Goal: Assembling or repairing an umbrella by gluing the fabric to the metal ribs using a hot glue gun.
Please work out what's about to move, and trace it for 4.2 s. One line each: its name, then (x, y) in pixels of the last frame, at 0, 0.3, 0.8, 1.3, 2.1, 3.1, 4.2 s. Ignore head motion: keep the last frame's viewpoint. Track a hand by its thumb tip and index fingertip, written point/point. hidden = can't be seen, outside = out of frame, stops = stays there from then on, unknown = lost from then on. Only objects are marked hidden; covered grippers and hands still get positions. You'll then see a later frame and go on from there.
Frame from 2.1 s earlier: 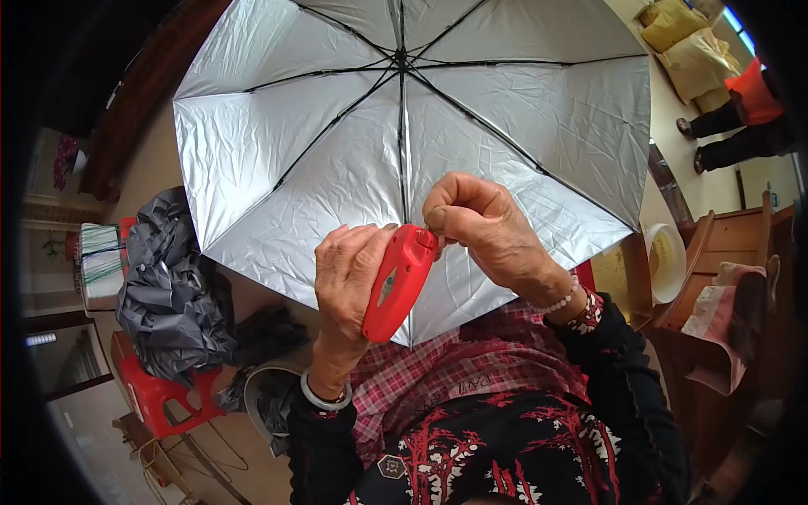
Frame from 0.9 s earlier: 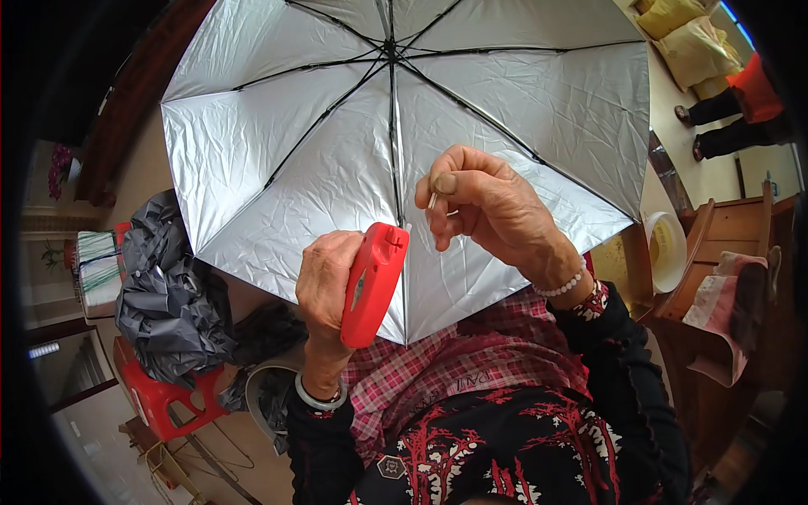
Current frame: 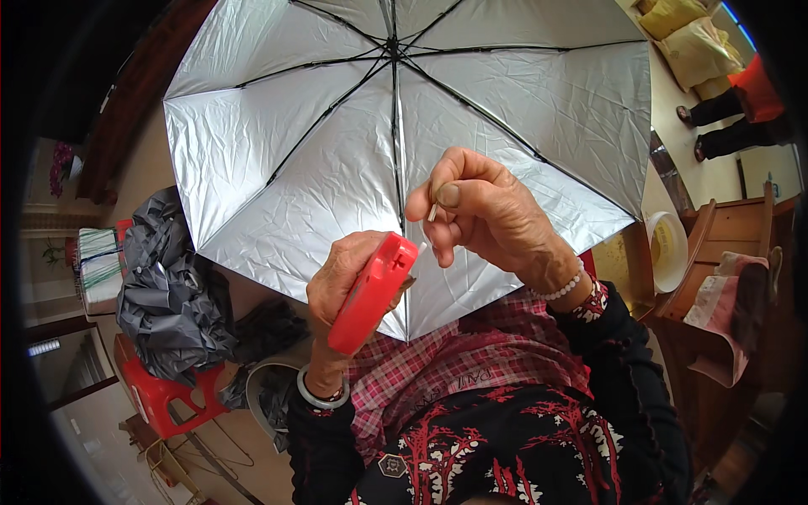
small metal needle: (433, 212) (432, 204) (431, 202) (430, 209) (404, 265) (404, 256) (408, 245)
left hand: (406, 282)/(389, 243) (405, 278)/(389, 240) (405, 279)/(391, 239) (406, 278)/(390, 240) (416, 304)/(389, 248) (414, 306)/(395, 257) (418, 300)/(398, 260)
right hand: (444, 186)/(441, 191) (443, 180)/(442, 183) (443, 177)/(430, 178) (444, 182)/(431, 183) (425, 246)/(416, 242) (422, 255)/(417, 243) (430, 240)/(424, 226)

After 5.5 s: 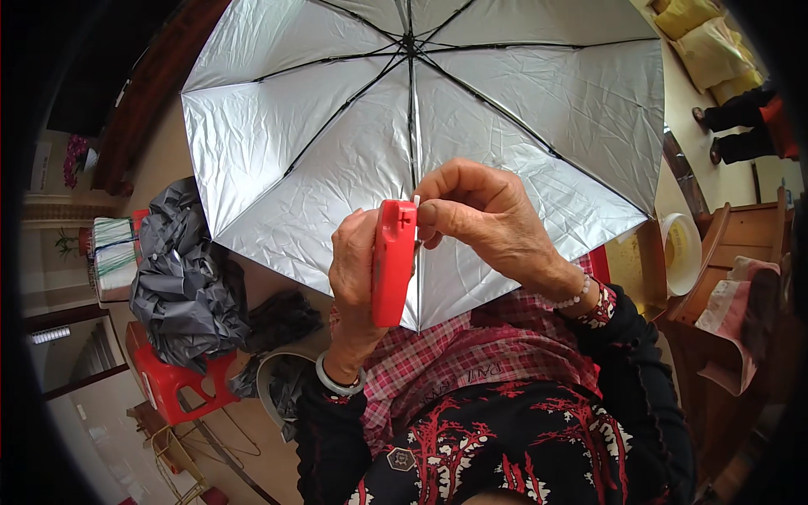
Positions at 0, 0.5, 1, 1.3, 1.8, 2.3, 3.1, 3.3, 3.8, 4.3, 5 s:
red tagging gun: (394, 263) (407, 255) (405, 256) (406, 255) (407, 257) (407, 246) (411, 254) (406, 248) (323, 240) (327, 235) (349, 232)
left hand: (409, 245)/(383, 210) (404, 249)/(390, 210) (409, 241)/(397, 210) (416, 251)/(403, 214) (446, 271)/(443, 241) (441, 259)/(447, 238) (443, 262)/(452, 246) (430, 254)/(440, 243) (329, 211)/(340, 213) (343, 214)/(354, 210) (363, 214)/(376, 210)
right hand: (427, 209)/(421, 207) (430, 200)/(425, 199) (432, 199)/(429, 199) (434, 200)/(432, 198) (458, 197)/(442, 193) (462, 206)/(450, 195) (467, 216)/(452, 206) (465, 210)/(449, 199) (445, 163)/(449, 158) (416, 161)/(419, 161) (571, 68)/(568, 75)

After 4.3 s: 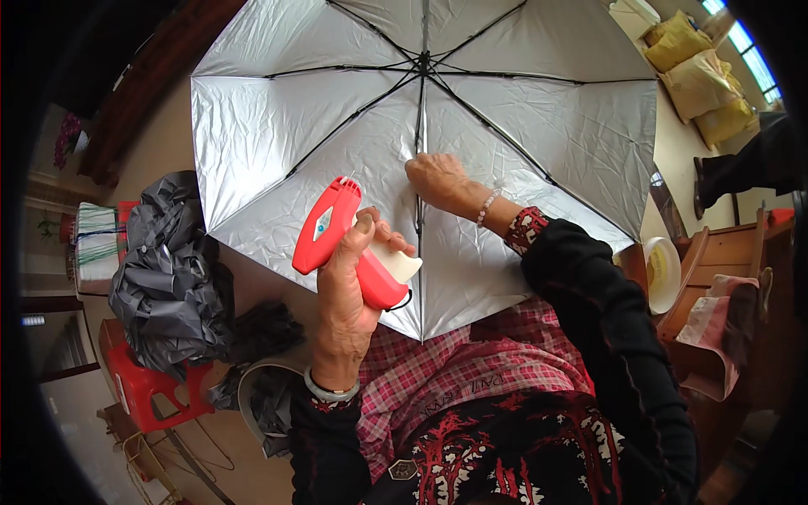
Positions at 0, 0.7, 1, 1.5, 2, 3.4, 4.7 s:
red tagging gun: (347, 240) (367, 239) (366, 245) (369, 243) (407, 252) (443, 339) (405, 311)
clear plastic fastener strip: hidden hidden hidden hidden hidden (623, 257) (461, 324)
left hand: (367, 219)/(375, 216) (383, 221)/(393, 220) (383, 228)/(392, 224) (385, 223)/(389, 218) (422, 240)/(426, 230) (460, 332)/(459, 303) (453, 317)/(441, 266)
right hand: (420, 177)/(422, 177) (581, 102)/(577, 109) (680, 176)/(676, 177) (683, 278)/(681, 279) (621, 251)/(619, 251) (623, 255)/(622, 256) (486, 323)/(458, 335)

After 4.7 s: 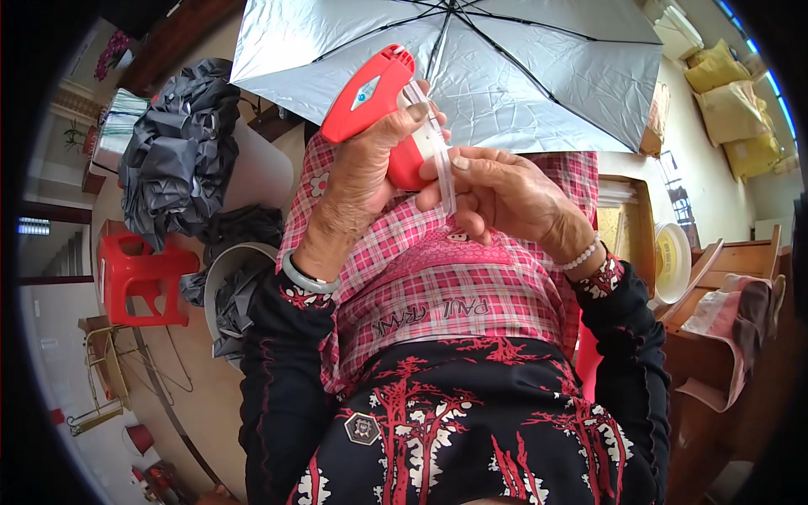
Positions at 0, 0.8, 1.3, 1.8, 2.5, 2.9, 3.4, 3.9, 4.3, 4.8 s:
red tagging gun: (379, 111) (383, 106) (449, 171) (445, 173) (447, 173) (445, 172) (446, 172) (448, 174) (434, 153) (483, 77)
clear plastic fastener strip: (437, 151) (467, 140) (604, 111) (586, 115) (580, 117) (578, 116) (559, 121) (555, 118) (545, 100) (416, 27)
left hand: (423, 108)/(424, 89) (421, 116)/(419, 94) (450, 167)/(444, 119) (449, 172)/(450, 126) (449, 174)/(450, 127) (449, 174)/(450, 128) (450, 175)/(451, 128) (450, 179)/(452, 129) (457, 164)/(442, 123) (473, 94)/(474, 94)
right hand: (464, 152)/(433, 171) (492, 158)/(477, 173) (556, 121)/(553, 104) (535, 128)/(535, 115) (531, 126)/(530, 115) (528, 126)/(527, 115) (510, 133)/(512, 126) (509, 132)/(511, 124) (498, 129)/(504, 94) (477, 102)/(479, 94)

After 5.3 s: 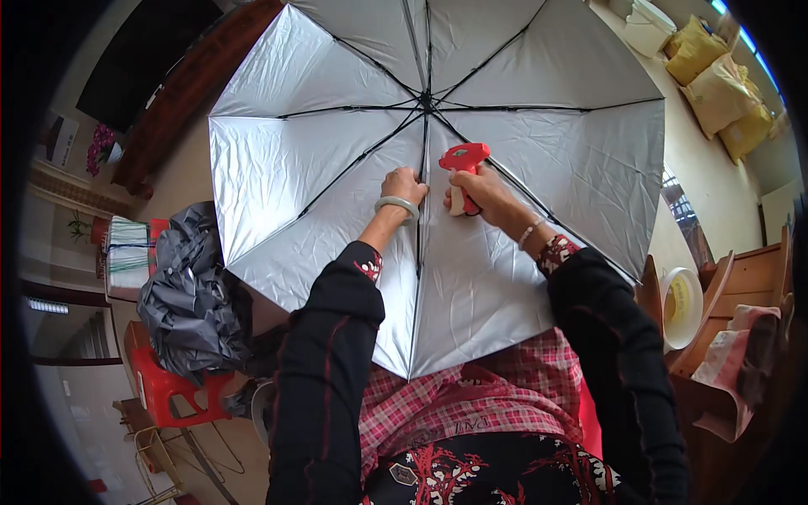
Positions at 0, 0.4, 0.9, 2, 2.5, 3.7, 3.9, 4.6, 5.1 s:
red tagging gun: (465, 169) (451, 180) (458, 184) (456, 179) (466, 169) (454, 172) (434, 168) (755, 243) (713, 199)
clear plastic fastener strip: (418, 159) (434, 143) hidden hidden (428, 144) (421, 121) (420, 116) (594, 109) (703, 132)
left hand: (423, 188)/(416, 184) (422, 187)/(419, 182) (421, 187)/(420, 182) (427, 188)/(425, 184) (369, 154)/(367, 154) (369, 210)/(364, 207) (385, 211)/(383, 214) (384, 180)/(383, 169) (404, 176)/(398, 173)
right hand: (452, 179)/(450, 180) (440, 189)/(438, 189) (450, 178)/(441, 181) (450, 189)/(443, 188) (452, 183)/(443, 180) (446, 183)/(443, 175) (428, 178)/(416, 174) (745, 235)/(739, 227) (700, 213)/(692, 197)

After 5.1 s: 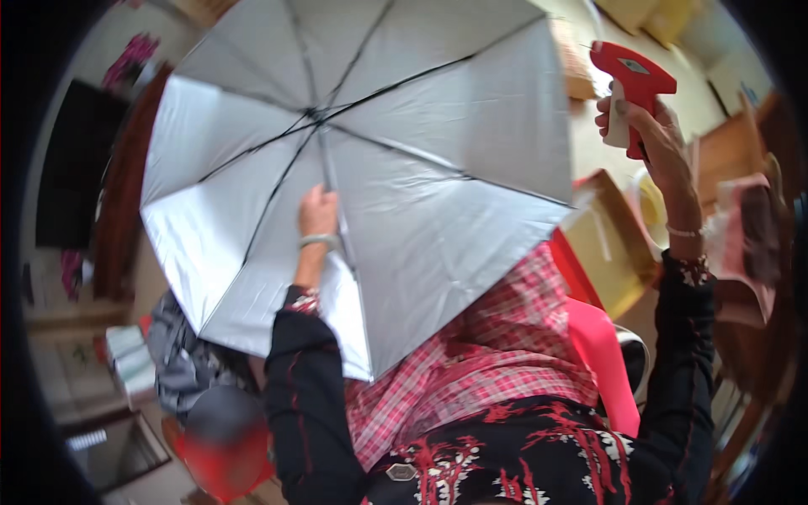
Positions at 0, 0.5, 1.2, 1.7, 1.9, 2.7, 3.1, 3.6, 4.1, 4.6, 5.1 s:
red tagging gun: (634, 86) (360, 158) (361, 183) (364, 185) (366, 185) (360, 183) (375, 170) (358, 183) stops
open silver umbrella: (326, 146) (316, 156) (315, 155) (313, 156) (315, 155) (310, 156) (312, 150) (314, 150) (311, 152) (312, 152) (317, 148)
clear plastic fastener strip: (593, 21) (327, 138) (340, 152) (339, 153) (341, 152) (336, 151) (351, 135) hidden hidden hidden hidden
left hand: (329, 193)/(323, 192) (319, 199)/(310, 194) (336, 198)/(332, 193) (339, 197)/(335, 194) (341, 197)/(338, 193) (341, 197)/(338, 195) (295, 187)/(288, 188) (340, 196)/(334, 192) (339, 197)/(337, 193) (341, 196)/(339, 192) (328, 195)/(325, 195)
right hand: (625, 107)/(611, 93) (356, 174)/(358, 175) (351, 193)/(350, 194) (356, 187)/(351, 189) (356, 186)/(350, 191) (354, 194)/(351, 196) (359, 185)/(357, 187) (345, 193)/(345, 194) (354, 182)/(347, 188) (352, 190)/(351, 195) (352, 188)/(348, 194)

